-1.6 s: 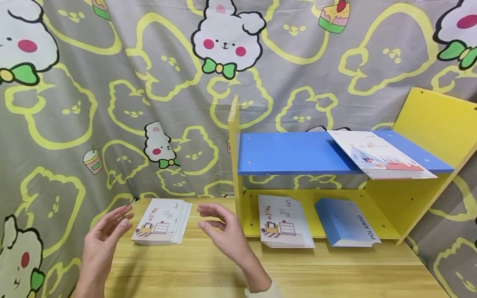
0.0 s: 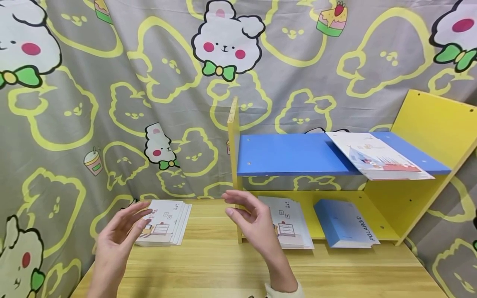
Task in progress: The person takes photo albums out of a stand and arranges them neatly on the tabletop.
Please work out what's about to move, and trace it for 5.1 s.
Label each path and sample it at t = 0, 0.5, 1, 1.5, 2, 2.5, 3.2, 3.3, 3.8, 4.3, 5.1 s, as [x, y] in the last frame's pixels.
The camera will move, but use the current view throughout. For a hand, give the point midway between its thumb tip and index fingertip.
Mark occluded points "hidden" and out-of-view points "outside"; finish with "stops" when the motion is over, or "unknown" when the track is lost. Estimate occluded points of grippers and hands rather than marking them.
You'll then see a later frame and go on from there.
left hand: [142, 214] [151, 215] [163, 216] [172, 216] [181, 212] [191, 209] [203, 204] [205, 204] [217, 203] [229, 201] [242, 199]
right hand: [226, 202] [237, 199] [242, 198] [249, 197] [253, 196] [257, 195] [267, 194] [267, 194] [268, 192] [272, 191] [282, 193]

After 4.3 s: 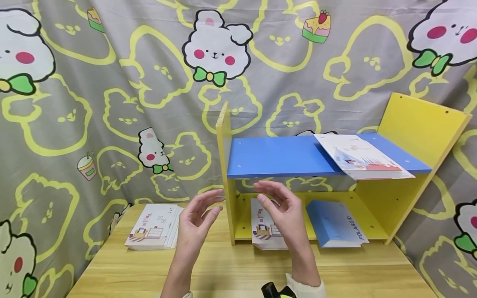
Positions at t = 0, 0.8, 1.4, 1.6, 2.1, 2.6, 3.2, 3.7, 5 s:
left hand: [218, 202] [231, 200] [241, 198] [246, 198] [257, 199] [268, 200] [280, 197] [296, 194] [322, 184]
right hand: [260, 192] [270, 193] [283, 196] [288, 197] [296, 199] [310, 200] [328, 204] [346, 206] [388, 196]

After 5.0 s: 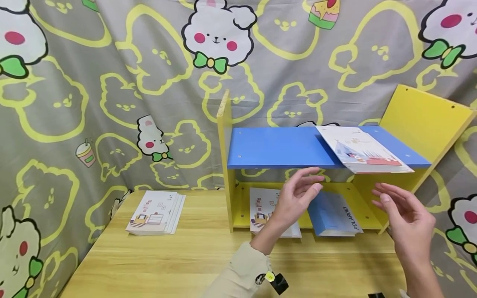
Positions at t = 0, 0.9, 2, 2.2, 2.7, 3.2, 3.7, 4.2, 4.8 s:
left hand: [322, 179] [332, 164] [339, 152] [341, 149] [344, 150] [343, 154] [344, 159] [342, 160] [334, 167]
right hand: [386, 191] [397, 179] [397, 163] [394, 161] [394, 158] [395, 163] [399, 169] [397, 173] [391, 178]

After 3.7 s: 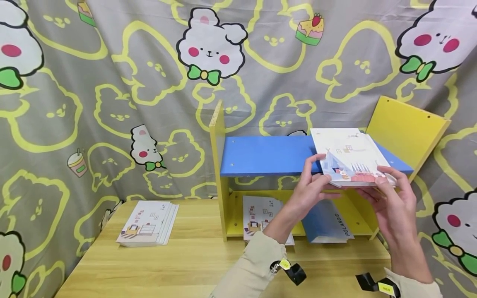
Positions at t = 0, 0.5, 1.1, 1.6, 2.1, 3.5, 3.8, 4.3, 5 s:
white photo album with blue tent cover: [350, 156] [350, 155] [344, 154] [340, 156] [334, 161] [316, 175] [311, 178] [305, 179] [298, 182]
left hand: [331, 164] [329, 166] [322, 172] [314, 175] [306, 179] [289, 194] [285, 196] [278, 198] [270, 201]
right hand: [382, 173] [380, 177] [374, 182] [371, 185] [365, 188] [345, 199] [342, 200] [337, 203] [329, 203]

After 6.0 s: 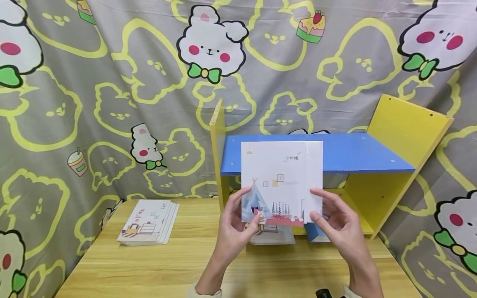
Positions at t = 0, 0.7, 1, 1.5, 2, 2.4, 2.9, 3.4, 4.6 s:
white photo album with blue tent cover: [282, 183] [271, 184] [266, 184] [254, 183] [241, 182] [231, 182] [218, 181] [205, 181] [180, 178]
left hand: [255, 204] [244, 207] [238, 206] [227, 207] [214, 206] [204, 207] [190, 206] [177, 206] [152, 202]
right hand: [314, 204] [303, 204] [297, 204] [288, 205] [275, 204] [266, 203] [252, 202] [240, 202] [214, 201]

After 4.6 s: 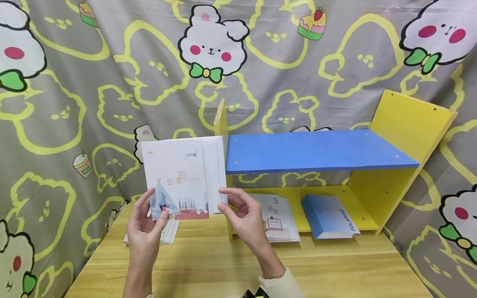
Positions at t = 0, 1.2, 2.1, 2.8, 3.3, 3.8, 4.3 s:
right hand: [219, 200] [208, 199] [207, 201] stops

